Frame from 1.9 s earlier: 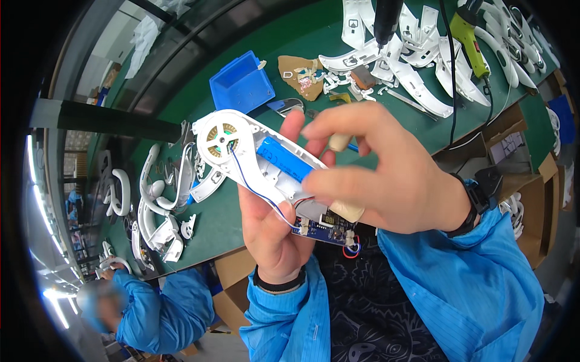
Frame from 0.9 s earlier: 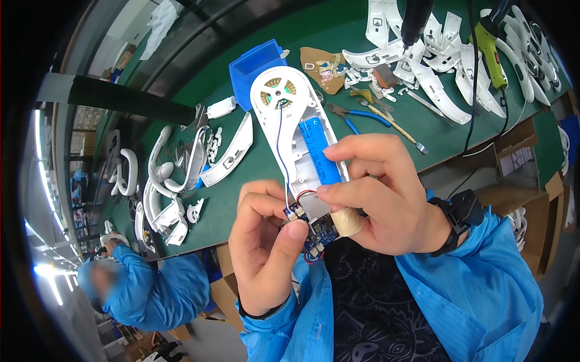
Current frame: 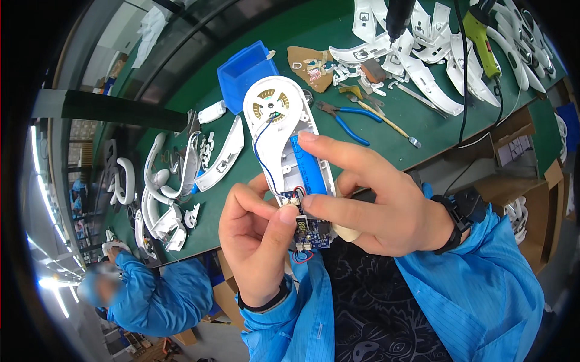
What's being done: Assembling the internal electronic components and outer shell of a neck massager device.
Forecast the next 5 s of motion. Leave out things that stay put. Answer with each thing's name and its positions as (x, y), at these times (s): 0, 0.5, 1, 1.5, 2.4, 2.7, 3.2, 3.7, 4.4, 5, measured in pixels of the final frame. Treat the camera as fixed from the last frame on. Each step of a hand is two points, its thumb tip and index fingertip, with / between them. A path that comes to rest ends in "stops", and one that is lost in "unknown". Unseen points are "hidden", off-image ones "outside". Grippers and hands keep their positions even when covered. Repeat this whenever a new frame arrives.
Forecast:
white neck massager housing with battery and circuit board: (295, 161) (296, 163) (296, 164) (289, 164) (276, 165) (275, 166) (271, 170) (265, 173) (258, 169) (258, 168)
black electric screwdriver: (401, 14) (401, 14) (401, 14) (401, 14) (401, 14) (401, 14) (401, 14) (401, 14) outside (478, 104)
left hand: (289, 213)/(271, 215) (290, 214)/(270, 216) (293, 212)/(269, 216) (296, 207)/(260, 202) (273, 177)/(275, 141) (267, 180)/(271, 144) (267, 186)/(267, 146) (273, 184)/(286, 154) (258, 167)/(275, 141) (254, 158)/(274, 131)
right hand: (331, 216)/(315, 201) (339, 215)/(316, 206) (334, 248)/(320, 217) (335, 242)/(321, 229) (334, 217)/(332, 169) (320, 214)/(320, 199) (320, 211)/(328, 203) (324, 219)/(323, 203) outside unknown

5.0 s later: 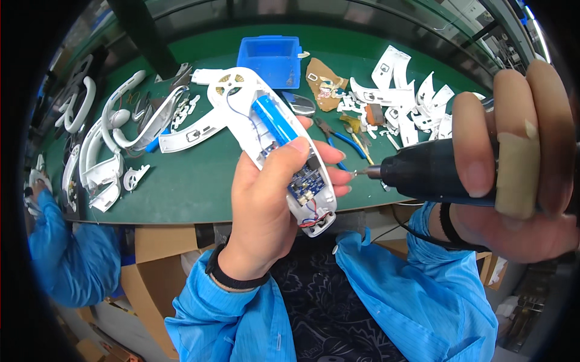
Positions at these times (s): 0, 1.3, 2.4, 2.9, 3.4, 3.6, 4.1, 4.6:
white neck massager housing with battery and circuit board: (279, 148) (281, 147) (289, 191) (351, 239) (314, 176) (311, 177) (315, 181) (317, 178)
black electric screwdriver: (476, 170) (455, 201) (519, 265) (512, 175) (456, 150) (447, 145) (430, 128) (427, 128)
left hand: (298, 134)/(304, 120) (312, 146)/(316, 123) (320, 195)/(322, 161) (357, 218)/(364, 207) (323, 169)/(320, 165) (324, 183)/(307, 175) (316, 196)/(282, 199) (288, 87)/(283, 81)
right hand: (564, 128)/(490, 22) (523, 228)/(363, 146) (513, 342)/(509, 290) (546, 254)/(563, 248) (512, 179)/(435, 139) (499, 170)/(421, 132) (475, 148)/(383, 108) (461, 144)/(393, 111)

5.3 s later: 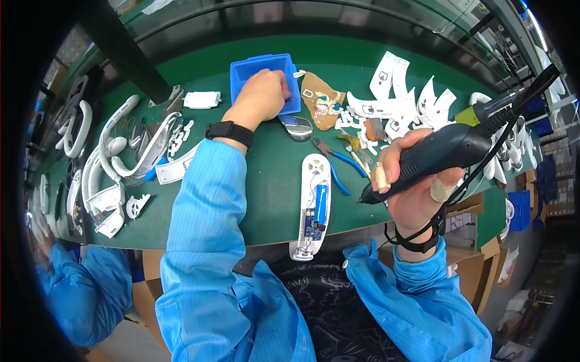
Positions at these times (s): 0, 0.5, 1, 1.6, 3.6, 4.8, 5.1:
black electric screwdriver: (433, 156) (431, 152) (448, 129) (419, 127) (400, 146) (401, 126) (401, 121)
left hand: (284, 96)/(280, 93) (281, 72)/(274, 74) (319, 148)/(326, 144) (335, 177)/(331, 168) (323, 163)/(323, 157) (324, 171)/(322, 162) (319, 162)/(323, 148)
right hand: (469, 179)/(402, 140) (471, 171)/(399, 133) (522, 164)/(427, 79) (509, 202)/(397, 79) (462, 189)/(368, 134) (491, 188)/(365, 88) (483, 184)/(362, 88)

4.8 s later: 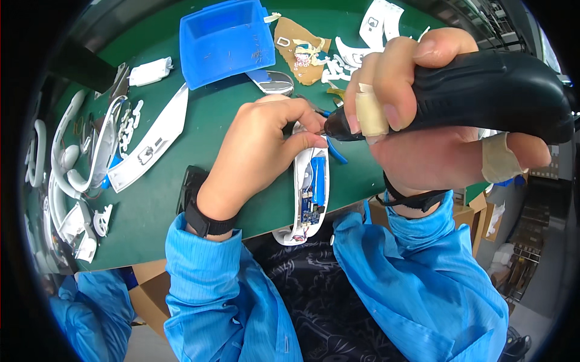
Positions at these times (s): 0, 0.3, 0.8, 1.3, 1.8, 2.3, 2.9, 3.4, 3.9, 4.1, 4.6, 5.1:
black electric screwdriver: (462, 95) (461, 87) (434, 189) (408, 196) (407, 218) (386, 231) (399, 214) (462, 169) (481, 163) (486, 168) (483, 157) (474, 147)
left hand: (315, 139)/(311, 127) (308, 128)/(312, 109) (311, 163)/(316, 143) (311, 162)/(316, 140) (310, 159)/(307, 140) (312, 155)/(310, 138) (314, 156)/(312, 135) (291, 154)/(291, 130) (247, 47)/(247, 44) (246, 54)/(245, 55) (244, 29)/(242, 25) (271, 70)/(271, 74)
right hand: (543, 191)/(425, 27) (534, 183)/(414, 26) (524, 269)/(392, 138) (499, 277)/(365, 155) (462, 304)/(366, 200) (461, 324)/(343, 207) (472, 298)/(359, 178) (515, 235)/(389, 112) (521, 217)/(433, 131) (520, 223)/(438, 138) (522, 207)/(444, 120) (533, 200)/(453, 97)

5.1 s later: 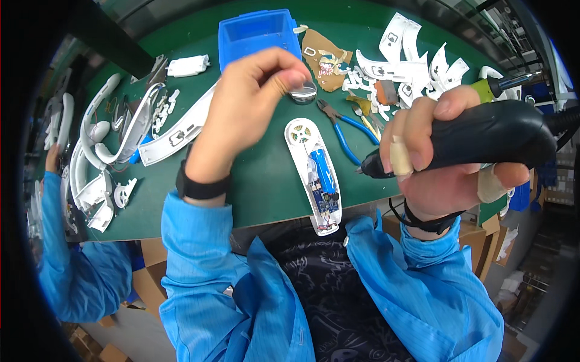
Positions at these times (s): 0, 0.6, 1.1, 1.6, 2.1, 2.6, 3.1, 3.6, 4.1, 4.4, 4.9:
black electric screwdriver: (467, 136) (464, 102) (456, 99) (438, 101) (414, 130) (394, 124) (384, 124) (378, 144) (408, 123) (429, 88) (422, 97)
left hand: (299, 72)/(299, 77) (324, 140)/(323, 134) (326, 144)/(323, 134) (329, 139)/(329, 133) (319, 125)/(320, 119) (320, 123)/(318, 118) (318, 123)/(317, 117) (320, 124)/(313, 120) (318, 126)/(317, 121) (329, 153)/(322, 139) (329, 158)/(320, 142)
right hand: (531, 189)/(443, 91) (565, 200)/(474, 24) (568, 227)/outside (559, 245)/outside (535, 221)/(363, 54) (481, 190)/(339, 75) (472, 188)/(334, 82) (449, 226)/(336, 113) (523, 186)/(368, 68) (551, 204)/(391, 25) (548, 224)/(384, 26)

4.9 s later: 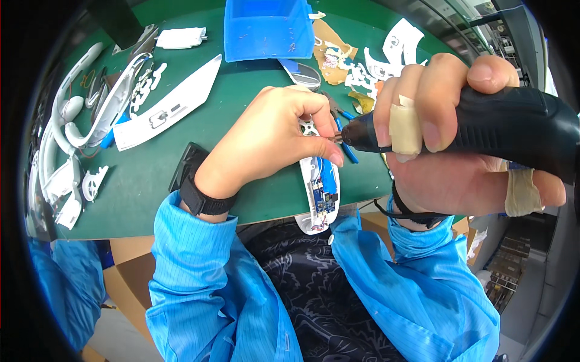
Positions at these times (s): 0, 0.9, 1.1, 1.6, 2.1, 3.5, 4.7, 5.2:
white neck massager housing with battery and circuit board: (320, 177) (318, 173) (318, 172) (318, 173) (318, 173) (318, 173) (297, 173) (278, 199)
black electric screwdriver: (476, 122) (413, 84) (411, 82) (410, 81) (407, 77) (481, 100) hidden (460, 72)
left hand: (330, 155)/(323, 137) (305, 120)/(309, 113) (301, 120)/(312, 114) (300, 121)/(312, 116) (302, 120)/(313, 115) (309, 122)/(309, 114) (290, 176)/(276, 181) (238, 157)/(292, 148)
right hand: (544, 231)/(489, 66) (504, 178)/(342, 52) (505, 170)/(339, 51) (510, 166)/(335, 46) (506, 161)/(327, 57) (534, 168)/(445, 15) (319, 238)/(319, 221) (320, 266)/(311, 244)

